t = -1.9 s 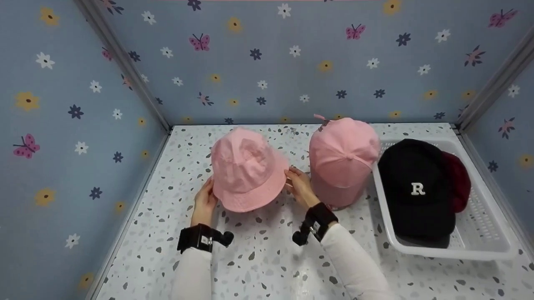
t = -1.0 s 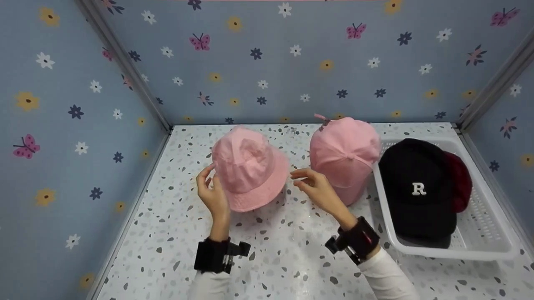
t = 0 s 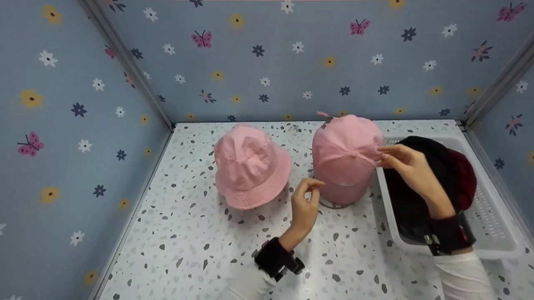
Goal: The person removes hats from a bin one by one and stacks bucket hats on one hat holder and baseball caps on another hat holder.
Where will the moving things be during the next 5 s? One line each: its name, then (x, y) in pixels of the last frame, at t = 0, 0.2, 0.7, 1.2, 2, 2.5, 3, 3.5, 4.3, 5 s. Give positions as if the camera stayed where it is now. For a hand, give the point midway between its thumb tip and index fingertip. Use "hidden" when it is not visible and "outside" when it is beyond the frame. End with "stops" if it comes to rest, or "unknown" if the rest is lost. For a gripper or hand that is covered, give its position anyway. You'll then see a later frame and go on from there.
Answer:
black baseball cap with white R: (415, 185) (415, 185) (415, 185) (415, 185) (420, 185) (419, 188) (419, 190) (423, 184) (433, 172) (434, 167)
left hand: (313, 182) (331, 187) (360, 194) (377, 202) (387, 210) (388, 210) (388, 210) (387, 210) (383, 209) (375, 201)
right hand: (374, 149) (389, 143) (408, 144) (427, 144) (420, 157) (419, 163) (422, 165) (430, 159) (452, 146) (460, 144)

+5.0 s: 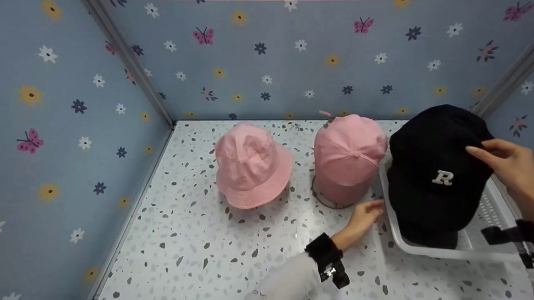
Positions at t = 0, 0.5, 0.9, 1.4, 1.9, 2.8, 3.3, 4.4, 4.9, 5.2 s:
black baseball cap with white R: (440, 169) (433, 169) (424, 168) (412, 163) (396, 153) (368, 138) (363, 137) (369, 140) (362, 134) (359, 136)
left hand: (377, 202) (373, 190) (369, 188) (358, 184) (344, 177) (324, 167) (322, 167) (310, 117) (309, 110) (307, 113)
right hand: (465, 145) (462, 146) (453, 148) (447, 146) (443, 141) (411, 157) (394, 168) (403, 170) (397, 162) (392, 162)

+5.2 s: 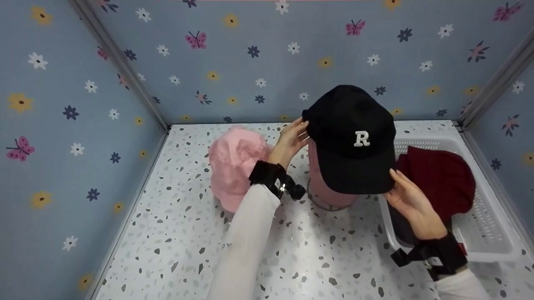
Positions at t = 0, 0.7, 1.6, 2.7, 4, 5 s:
black baseball cap with white R: (352, 138) (348, 148) (346, 158) (345, 165) stops
left hand: (300, 116) (305, 130) (305, 144) (305, 150) stops
right hand: (385, 164) (376, 173) (374, 186) unknown

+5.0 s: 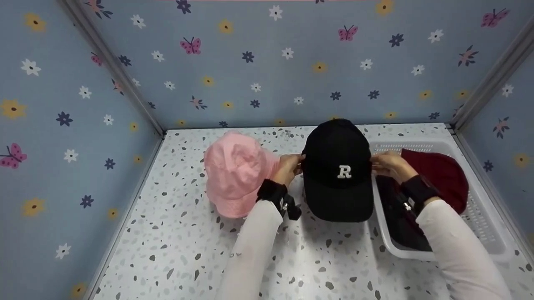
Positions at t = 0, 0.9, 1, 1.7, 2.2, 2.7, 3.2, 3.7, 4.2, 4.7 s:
maroon bucket hat: (438, 179) (438, 179) (438, 179) (438, 179) (438, 179) (438, 179) (438, 179) (421, 188) (417, 187) (410, 180)
left hand: (299, 154) (293, 145) (295, 145) (336, 172) (374, 214) (376, 232) (383, 227) stops
right hand: (362, 157) (369, 155) (370, 156) (394, 150) (418, 148) (438, 150) (445, 160) (447, 169) (449, 172) (453, 155)

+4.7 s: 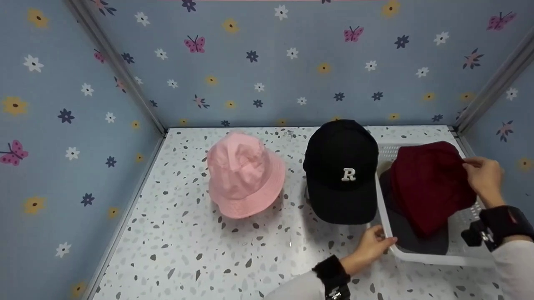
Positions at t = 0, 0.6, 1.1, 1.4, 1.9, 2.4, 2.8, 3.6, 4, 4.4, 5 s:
maroon bucket hat: (431, 184) (427, 168) (443, 155) (447, 160) (449, 161) hidden hidden (390, 173) (374, 174) (349, 168) (313, 158)
left hand: (387, 231) (385, 231) (377, 232) (375, 234) (378, 215) (365, 195) (347, 182) (348, 187) (338, 188) (318, 180) (293, 170)
right hand: (458, 158) (455, 144) (476, 134) (477, 133) (471, 133) (468, 138) (455, 142) (414, 147) (402, 146) (382, 149) (319, 185)

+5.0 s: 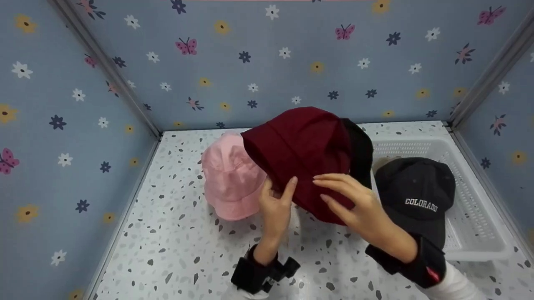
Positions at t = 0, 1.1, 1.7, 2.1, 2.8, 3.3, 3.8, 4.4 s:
maroon bucket hat: (304, 158) (281, 141) (271, 141) (270, 143) (267, 135) (261, 137) (259, 135) (244, 133)
left hand: (287, 170) (285, 171) (279, 173) (267, 174) (241, 164) (223, 153) (214, 143) (202, 138)
right hand: (312, 185) (291, 170) (296, 163) (297, 162) (299, 149) (305, 136) (297, 126) (281, 118)

